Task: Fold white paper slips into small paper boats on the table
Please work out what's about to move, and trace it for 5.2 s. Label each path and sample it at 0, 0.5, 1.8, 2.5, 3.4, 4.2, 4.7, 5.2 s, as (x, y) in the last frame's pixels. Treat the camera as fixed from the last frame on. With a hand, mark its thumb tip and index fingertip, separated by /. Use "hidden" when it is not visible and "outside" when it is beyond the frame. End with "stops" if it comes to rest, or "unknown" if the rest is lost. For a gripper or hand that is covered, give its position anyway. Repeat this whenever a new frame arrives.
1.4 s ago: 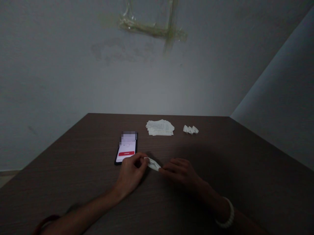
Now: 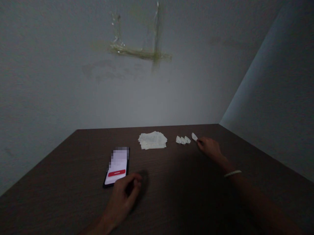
white printed paper slip: hidden hidden (154, 164) (155, 185) (155, 193) (157, 192) (157, 194) (159, 195)
left hand: (140, 181)/(142, 184) (141, 183)/(144, 187) (144, 196)/(154, 183) (148, 190)/(150, 180) (148, 196)/(152, 178) (149, 209)/(156, 196) (150, 209)/(158, 198) (151, 210)/(159, 203)
right hand: (198, 142)/(197, 142) (191, 143)/(190, 143) (164, 175)/(160, 176) (166, 191)/(160, 181) (164, 194)/(158, 166) (163, 182)/(162, 182) (164, 191)/(159, 182) (162, 189)/(159, 183)

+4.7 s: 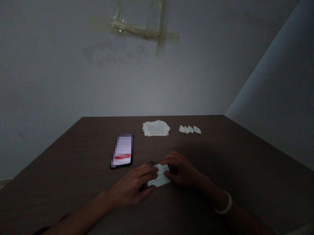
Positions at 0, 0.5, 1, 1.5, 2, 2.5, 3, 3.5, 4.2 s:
white printed paper slip: (160, 176) (161, 176) (160, 173) (156, 164) (159, 160) (160, 169) (158, 172) (160, 174) (160, 174)
left hand: (153, 188)/(161, 179) (154, 188)/(161, 183) (151, 178)/(153, 160) (153, 161)/(150, 167) (151, 166)/(153, 165) (152, 181)/(161, 174) (152, 164)/(150, 165) (152, 164)/(152, 166) (152, 164)/(152, 162)
right hand: (166, 174)/(161, 165) (164, 172)/(162, 167) (167, 170)/(165, 167) (160, 167)/(162, 157) (168, 152)/(164, 159) (162, 164)/(163, 151) (161, 167)/(161, 153) (161, 167)/(161, 155) (161, 164)/(161, 158)

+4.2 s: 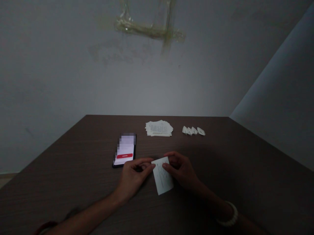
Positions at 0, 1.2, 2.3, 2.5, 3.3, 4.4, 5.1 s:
right hand: (163, 165)/(164, 158) (163, 166)/(164, 158) (164, 165)/(164, 158) (164, 166)/(163, 158) (164, 166)/(164, 158) (166, 162)/(167, 165) (166, 162)/(169, 166)

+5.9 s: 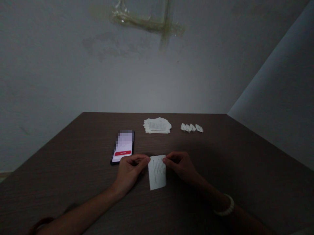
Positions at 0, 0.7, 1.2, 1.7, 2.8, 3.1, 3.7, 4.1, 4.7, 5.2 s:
white printed paper slip: (158, 172) (158, 166) (158, 166) (158, 165) (159, 158) (157, 155) (156, 163) (156, 166) stops
left hand: (150, 159)/(150, 162) (153, 161)/(152, 165) (153, 160)/(152, 164) (153, 160)/(152, 163) (156, 164)/(155, 169) (154, 163)/(153, 171) (151, 162)/(151, 165) (150, 165)/(151, 155) (149, 169)/(157, 166) (149, 169)/(158, 166)
right hand: (163, 160)/(164, 164) (165, 157)/(164, 161) (164, 159)/(163, 163) (163, 160)/(164, 164) (164, 159)/(165, 164) (164, 158)/(163, 162) (166, 162)/(164, 155) (168, 169)/(162, 168) (164, 161)/(162, 160) (163, 160)/(162, 158)

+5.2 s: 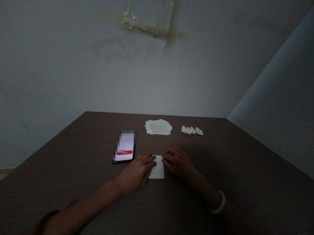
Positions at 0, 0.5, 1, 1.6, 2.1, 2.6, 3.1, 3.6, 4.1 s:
white printed paper slip: (156, 167) (160, 170) (162, 172) (162, 173) (162, 172) (163, 172) stops
right hand: (164, 161)/(162, 159) (162, 163)/(160, 159) (164, 163)/(160, 165) (165, 164)/(159, 164) (174, 169)/(168, 169) (184, 175)/(172, 171) (170, 175)/(164, 172) (171, 175)/(165, 172) (171, 175)/(172, 171)

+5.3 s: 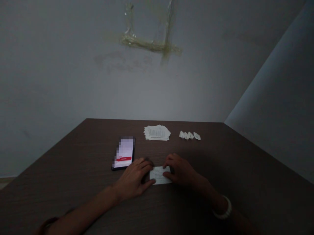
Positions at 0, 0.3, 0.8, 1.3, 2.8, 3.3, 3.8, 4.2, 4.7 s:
white printed paper slip: (160, 175) (160, 175) (160, 167) (158, 164) (159, 168) (158, 169) (159, 171) stops
left hand: (154, 182)/(154, 172) (153, 181)/(155, 171) (151, 168)/(149, 158) (153, 166)/(152, 167) (153, 167)/(154, 169) (153, 168)/(154, 169) (154, 169)/(155, 169) (154, 169)/(154, 168) (153, 168)/(153, 166)
right hand: (165, 175)/(164, 169) (165, 175)/(163, 167) (165, 163)/(164, 165) (163, 162)/(164, 163) (162, 165)/(161, 167) (161, 168)/(160, 170) stops

